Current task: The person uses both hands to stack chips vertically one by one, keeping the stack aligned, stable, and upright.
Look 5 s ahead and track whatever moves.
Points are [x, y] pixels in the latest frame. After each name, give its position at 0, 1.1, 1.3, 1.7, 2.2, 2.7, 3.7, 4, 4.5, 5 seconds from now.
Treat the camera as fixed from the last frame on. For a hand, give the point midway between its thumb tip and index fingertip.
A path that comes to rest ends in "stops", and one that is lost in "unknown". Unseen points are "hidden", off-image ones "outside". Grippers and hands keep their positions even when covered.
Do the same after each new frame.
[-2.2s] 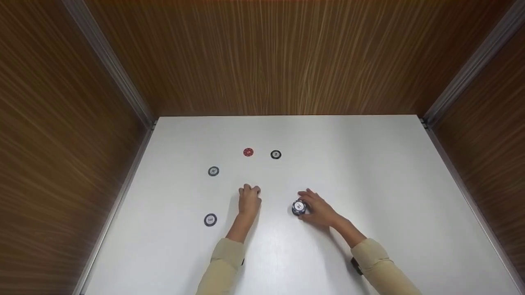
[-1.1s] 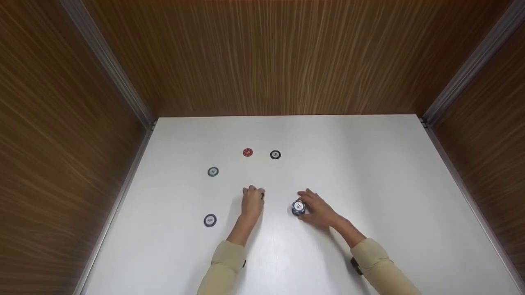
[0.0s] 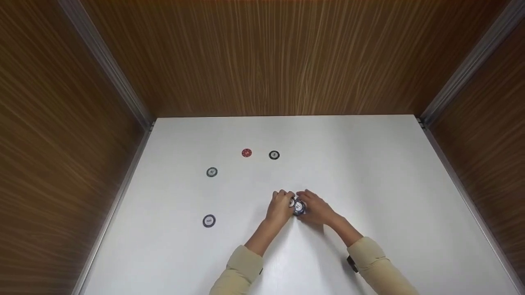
left hand: [297, 200] [305, 204] [305, 204] [305, 204] [304, 204] [303, 204] [263, 202] [241, 206] [221, 211] [219, 213]

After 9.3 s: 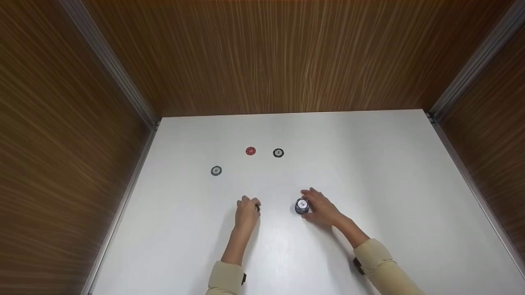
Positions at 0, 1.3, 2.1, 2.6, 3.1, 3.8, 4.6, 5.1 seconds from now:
purple poker chip: [257, 207] [284, 205] [297, 204] [302, 203] stops
left hand: [264, 207] [290, 204] [303, 203] [309, 202] [311, 202] [304, 204] stops

